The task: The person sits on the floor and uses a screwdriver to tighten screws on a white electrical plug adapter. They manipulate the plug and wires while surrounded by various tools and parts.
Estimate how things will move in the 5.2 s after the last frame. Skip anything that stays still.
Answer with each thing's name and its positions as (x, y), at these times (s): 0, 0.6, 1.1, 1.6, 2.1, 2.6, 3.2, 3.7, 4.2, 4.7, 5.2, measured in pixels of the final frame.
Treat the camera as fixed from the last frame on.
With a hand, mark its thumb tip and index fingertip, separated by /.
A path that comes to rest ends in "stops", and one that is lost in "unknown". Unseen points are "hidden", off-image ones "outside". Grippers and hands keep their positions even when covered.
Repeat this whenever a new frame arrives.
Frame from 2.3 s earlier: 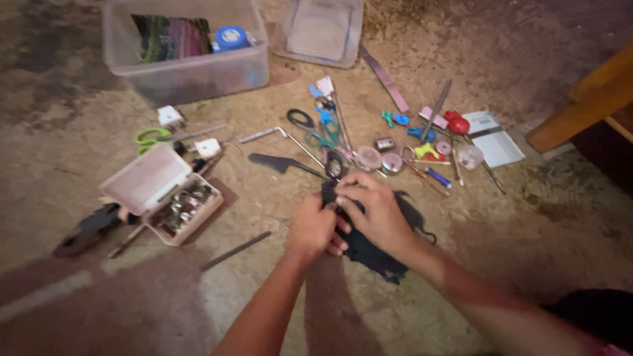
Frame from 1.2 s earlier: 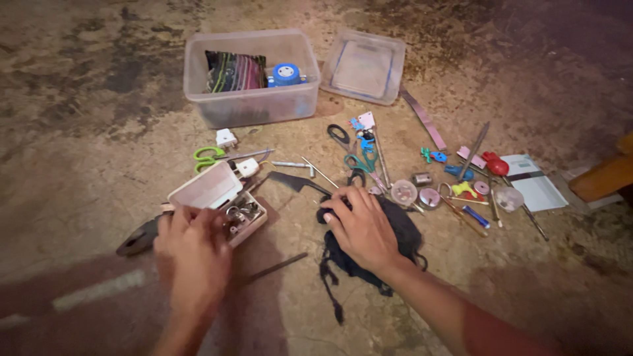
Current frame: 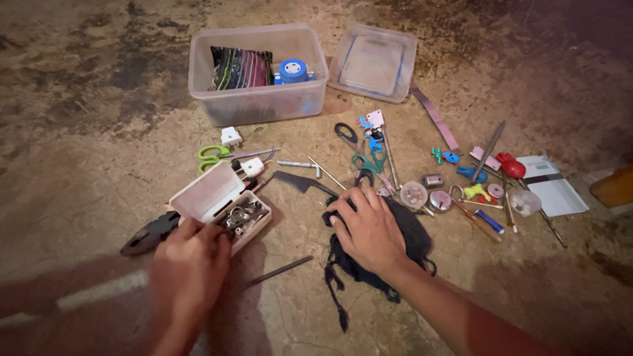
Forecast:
red and amber screwdriver: (480, 222) (480, 222) (480, 222) (480, 222) (480, 222) (455, 217) (498, 185) (424, 224) (426, 200) (478, 171) (414, 185)
black drawstring cloth pouch: (388, 247) (385, 248) (391, 252) (401, 273) (439, 283) stops
left hand: (222, 237)/(219, 232) (223, 240)/(231, 236) (286, 255)/(299, 229) (341, 281)/(363, 235) (369, 251)/(418, 219) (377, 246)/(407, 229) (378, 247)/(408, 229) (321, 271)/(344, 211) (345, 212)/(337, 180) (439, 212)/(444, 182) (292, 165)/(280, 146)
right hand: (333, 221)/(333, 210) (331, 224)/(332, 210) (345, 226)/(339, 217) (427, 262)/(415, 255) (471, 248)/(472, 249) (483, 234)/(476, 216) (520, 192)/(507, 180) (442, 228)/(431, 218) (445, 205)/(438, 196) (494, 168)/(492, 165) (435, 212)/(417, 195)

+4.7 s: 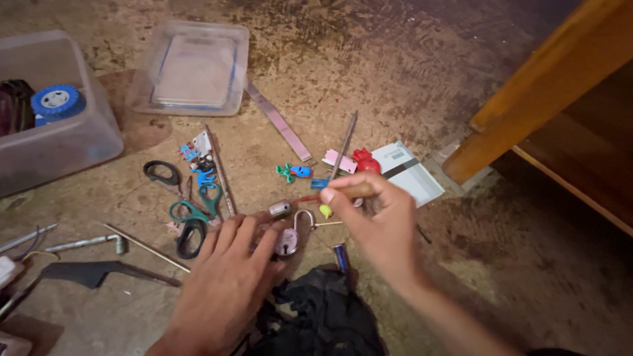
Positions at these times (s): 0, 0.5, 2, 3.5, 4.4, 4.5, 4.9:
white plug with short wires: (6, 270) hidden (184, 302) (193, 300) stops
red and amber screwdriver: (315, 199) (192, 276) (212, 332) (240, 298) (238, 309) (240, 305) (245, 298)
left hand: (279, 267)/(277, 224) (56, 257)/(20, 236) (167, 300)/(194, 268) (185, 299)/(195, 268) (182, 294)/(193, 266) stops
right hand: (328, 193)/(328, 188) (228, 313)/(201, 290) (235, 339)/(219, 320) (254, 298)/(242, 292) (250, 320)/(235, 303) (246, 316)/(242, 298) (241, 309)/(259, 300)

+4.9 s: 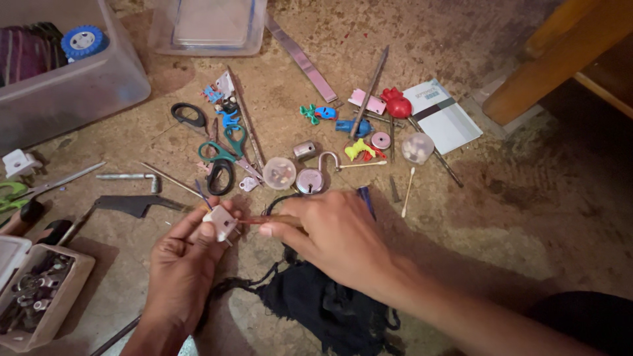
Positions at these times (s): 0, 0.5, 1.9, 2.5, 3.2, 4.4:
white plug with short wires: (220, 222) (225, 221) (221, 223) (224, 226) (230, 232) (215, 242)
red and amber screwdriver: (269, 222) (271, 214) (261, 230) (261, 234) (264, 239) (257, 227)
left hand: (211, 222)/(219, 200) (216, 222)/(224, 200) (212, 224)/(219, 203) (215, 227)/(225, 206) (223, 233)/(232, 213) (192, 218)/(214, 221)
right hand: (266, 232)/(283, 228) (272, 222)/(281, 214) (268, 234)/(277, 239) (262, 232)/(269, 238) (268, 242)/(264, 236) (261, 239)/(250, 220)

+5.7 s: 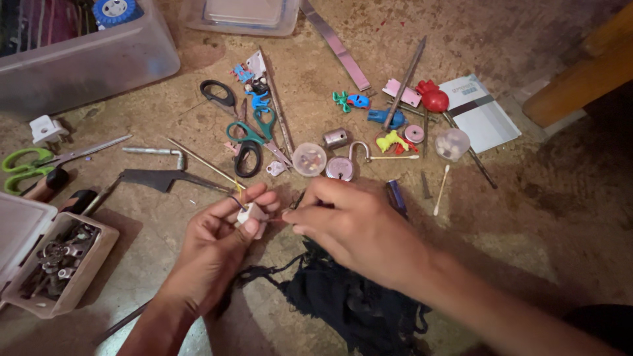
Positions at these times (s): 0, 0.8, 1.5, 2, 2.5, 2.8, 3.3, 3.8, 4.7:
white plug with short wires: (252, 219) (251, 220) (247, 221) (245, 218) (234, 220) (236, 224) (237, 225) (238, 227) (211, 256)
red and amber screwdriver: (284, 220) (284, 225) (284, 222) (286, 221) (267, 232) (270, 235) (262, 232) (276, 238) (224, 270)
left hand: (257, 220)/(264, 189) (246, 213)/(265, 192) (243, 217)/(260, 191) (246, 218)/(257, 191) (199, 203)/(244, 196) (210, 206)/(241, 201) (217, 205)/(240, 211) (218, 207)/(245, 208) (167, 230)/(219, 221)
right hand: (296, 234)/(289, 222) (313, 254)/(290, 242) (308, 241)/(291, 232) (293, 224)/(291, 218) (283, 249)/(270, 224) (282, 249)/(274, 231) (302, 255)/(267, 223) (283, 255)/(265, 237) (247, 294)/(227, 270)

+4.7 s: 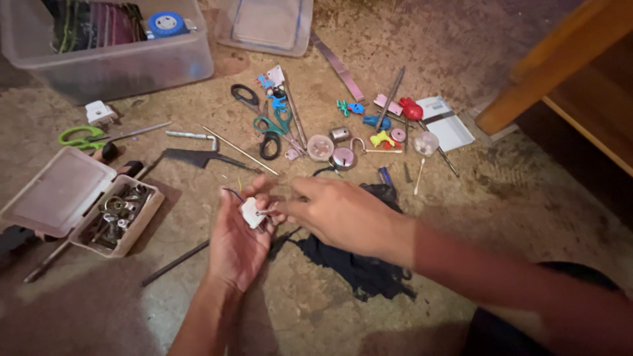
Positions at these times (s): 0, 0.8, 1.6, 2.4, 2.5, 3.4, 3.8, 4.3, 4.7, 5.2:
white plug with short wires: (252, 212) (241, 213) (231, 214) (234, 216) (231, 212) (240, 216) (239, 216) (231, 208) (224, 211) (230, 212)
red and amber screwdriver: (274, 211) (259, 209) (254, 210) (265, 206) (262, 205) (282, 189) (274, 193) (250, 215) (249, 206) (242, 214)
left hand: (220, 190)/(259, 185) (218, 185)/(242, 200) (202, 190)/(236, 199) (203, 192)/(243, 196) (200, 190)/(238, 197) (262, 200)/(269, 203) (258, 197)/(268, 201) (206, 193)/(248, 192) (187, 192)/(242, 208) (193, 188)/(243, 212)
right hand: (291, 227)/(275, 211) (270, 206)/(267, 207) (256, 203)/(259, 223) (264, 194)/(270, 204) (260, 194)/(267, 210) (280, 177)/(291, 179) (280, 182)/(287, 185) (262, 221)/(259, 209) (268, 219)/(269, 203) (270, 229)/(255, 209)

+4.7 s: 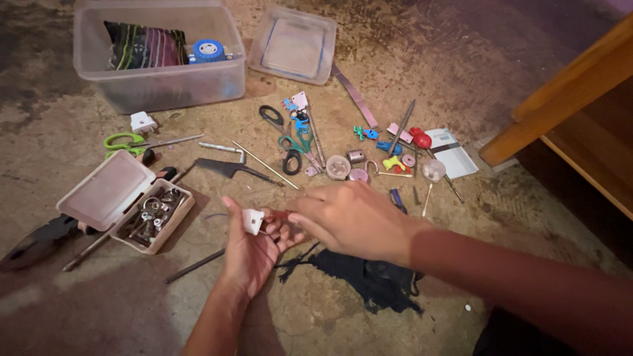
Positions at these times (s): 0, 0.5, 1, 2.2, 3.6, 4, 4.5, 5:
red and amber screwdriver: (283, 215) (275, 222) (274, 223) (280, 218) hidden (271, 234) (278, 229) (312, 208)
left hand: (222, 200)/(269, 219) (226, 197)/(269, 223) (226, 196)/(270, 219) (230, 201)/(267, 228) (234, 204)/(262, 225) (226, 205)/(257, 228) (235, 202)/(262, 228) (229, 206)/(255, 223)
right hand: (299, 227)/(299, 214) (299, 237)/(287, 218) (306, 235)/(284, 215) (288, 211)/(310, 210) (297, 235)/(291, 220) (280, 236)/(283, 245) (283, 237)/(285, 230) (306, 210)/(299, 209)

